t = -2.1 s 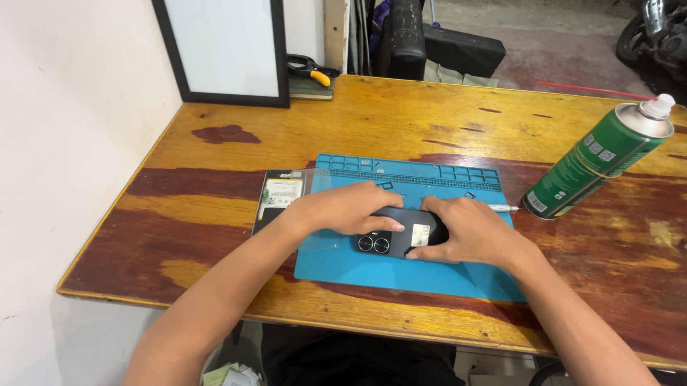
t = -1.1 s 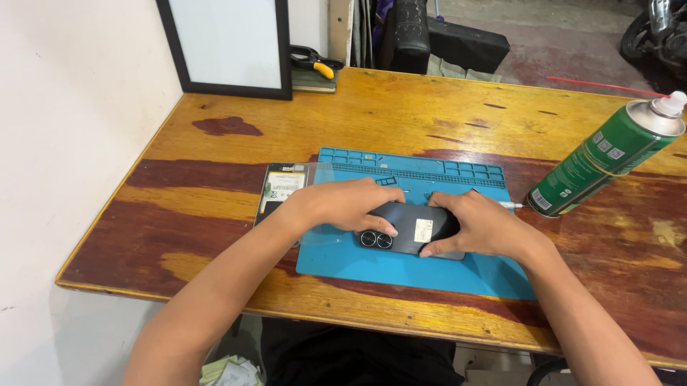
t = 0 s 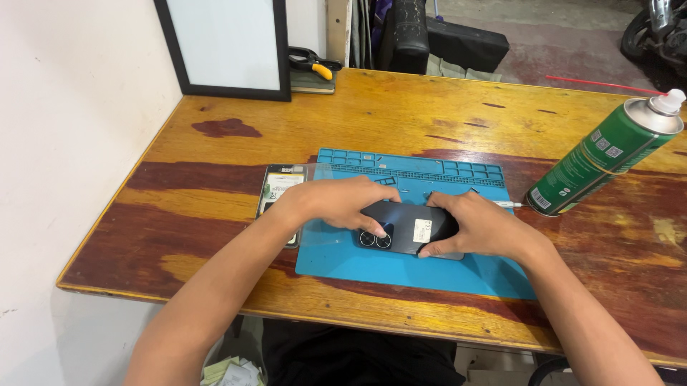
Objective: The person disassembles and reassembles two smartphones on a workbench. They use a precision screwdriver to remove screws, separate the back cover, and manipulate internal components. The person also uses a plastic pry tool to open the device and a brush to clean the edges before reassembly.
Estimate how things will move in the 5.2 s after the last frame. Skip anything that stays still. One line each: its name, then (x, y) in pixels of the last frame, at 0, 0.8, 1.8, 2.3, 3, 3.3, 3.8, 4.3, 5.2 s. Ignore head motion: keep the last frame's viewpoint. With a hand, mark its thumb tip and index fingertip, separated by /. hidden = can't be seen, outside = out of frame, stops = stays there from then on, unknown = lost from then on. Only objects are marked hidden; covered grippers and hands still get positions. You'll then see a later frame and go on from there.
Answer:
dark blue smartphone with white sticker: (410, 229) (400, 223) (408, 227) (410, 226) (411, 231) (407, 237) (409, 233) (395, 216) (402, 203)
left hand: (381, 239)/(395, 207) (380, 234)/(388, 213) (367, 247)/(401, 209) (383, 224)/(385, 221) (411, 198)/(391, 210) (411, 195)/(389, 210) (412, 190)/(386, 209) (393, 177)/(370, 203) (379, 142)/(392, 172)
right hand: (418, 260)/(428, 217) (396, 265)/(385, 243) (392, 252)/(410, 215) (391, 254)/(416, 214) (388, 255)/(429, 214) (402, 220)/(421, 207) (419, 200)/(430, 218) (401, 253)/(408, 187) (433, 222)/(401, 192)

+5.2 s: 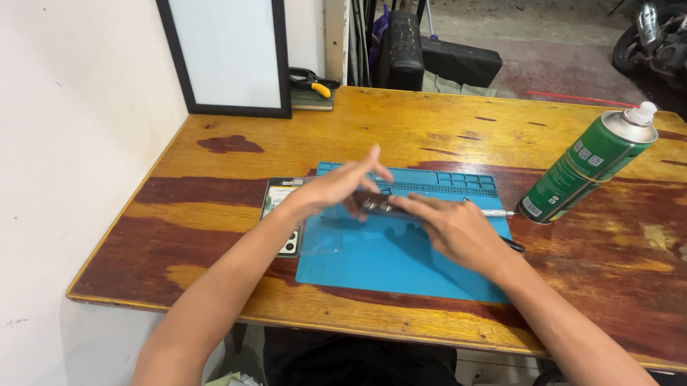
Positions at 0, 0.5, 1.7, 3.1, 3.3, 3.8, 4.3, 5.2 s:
dark blue smartphone with white sticker: (397, 208) (419, 187) (425, 186) (449, 175) (441, 170) (428, 173) (433, 177) (429, 180)
clear plastic back cover: (321, 227) (321, 227) (321, 227) (321, 227) (321, 227) (321, 227) (319, 214) (324, 203)
left hand: (373, 151)/(387, 179) (384, 171)/(397, 163) (384, 173)/(380, 162) (382, 181)/(380, 189) (382, 177)/(374, 179) (366, 203)/(367, 168) (311, 199)/(276, 183) (316, 207)/(310, 166)
right hand: (427, 226)/(395, 197) (424, 206)/(416, 176) (435, 196)/(441, 188) (465, 182)/(460, 188) (468, 191)/(460, 177) (450, 187)/(439, 174) (439, 196)/(446, 180) (431, 201)/(444, 173)

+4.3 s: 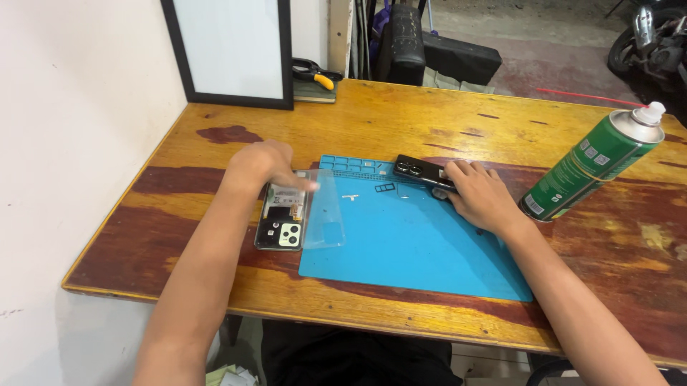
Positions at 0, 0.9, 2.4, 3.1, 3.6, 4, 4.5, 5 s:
smartphone with exposed battery: (282, 213) (282, 213) (284, 229) (282, 242) (286, 245) (293, 237) (381, 209) (401, 228)
clear plastic back cover: (324, 209) (329, 198) (414, 171) stops
left hand: (314, 194)/(278, 177) (319, 203)/(313, 161) (305, 221)/(298, 185) (312, 234)/(293, 204) (313, 238)/(299, 209) (327, 203)/(322, 191) (363, 182)/(366, 164) (357, 245)/(373, 204)
right hand: (442, 194)/(450, 179) (435, 199)/(447, 172) (444, 188)/(455, 173) (436, 199)/(442, 185) (434, 201)/(439, 191) (430, 203)/(435, 198) (410, 251)/(408, 194) (412, 251)/(406, 214)

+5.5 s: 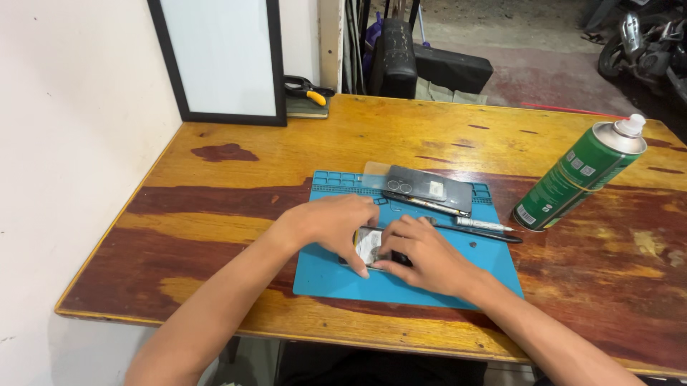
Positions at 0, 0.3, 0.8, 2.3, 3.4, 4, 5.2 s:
silver precision screwdriver: (478, 224) (478, 224) (478, 224) hidden hidden hidden (459, 224)
left hand: (360, 276)/(366, 226) (357, 275)/(363, 228) (355, 272)/(364, 227) (358, 260)/(377, 213) (360, 268)/(375, 218) (355, 274)/(367, 230) (356, 264)/(364, 226)
right hand: (378, 271)/(383, 260) (376, 268)/(380, 262) (381, 261)/(382, 251) (423, 216)/(423, 207) (447, 218)/(450, 209) (456, 208)/(457, 205) (473, 224)/(468, 216)

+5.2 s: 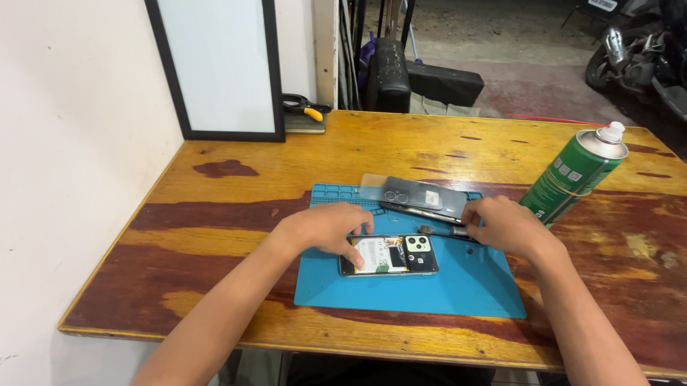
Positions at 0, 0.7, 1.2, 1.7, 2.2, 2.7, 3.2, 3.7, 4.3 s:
silver precision screwdriver: (459, 231) (456, 226) (454, 223) (460, 181) (433, 213) (430, 221) (432, 231) stops
left hand: (358, 270)/(366, 233) (351, 269)/(364, 229) (368, 275)/(373, 224) (368, 273)/(375, 220) (369, 272)/(376, 220) (369, 276)/(376, 224) stops
right hand: (473, 231)/(468, 223) (475, 233)/(456, 211) (474, 236)/(448, 210) (457, 190)/(459, 162) (430, 224)/(438, 202) (423, 231)/(433, 212) (430, 245)/(439, 228) (420, 246)/(434, 231) (428, 248)/(435, 210)

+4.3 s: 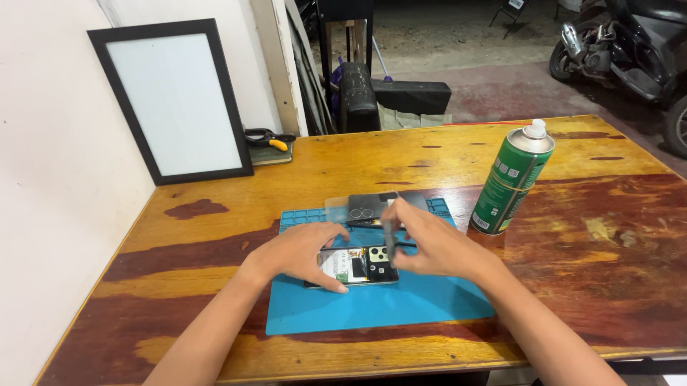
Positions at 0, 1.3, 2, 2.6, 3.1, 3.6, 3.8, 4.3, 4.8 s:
smartphone with exposed battery: (353, 266) (351, 267) (354, 262) (359, 260) (351, 238) (347, 225) (331, 212) (319, 220) (315, 223)
silver precision screwdriver: (389, 236) (396, 246) (404, 263) (398, 227) (372, 285) (355, 292) (369, 284) (379, 259) (365, 267)
left hand: (340, 296)/(344, 241) (355, 247)/(345, 237) (355, 296)/(334, 235) (349, 286)/(343, 236) (343, 250)/(327, 212) (333, 217)/(320, 186) (327, 199)/(325, 186) (316, 210)/(319, 180) (309, 217)/(320, 187)
right hand: (391, 256)/(392, 218) (377, 235)/(396, 234) (387, 234)/(426, 245) (384, 235)/(407, 232) (368, 277)/(395, 265) (347, 315)/(350, 295) (354, 305)/(385, 303) (382, 268)/(382, 257) (358, 272)/(376, 270)

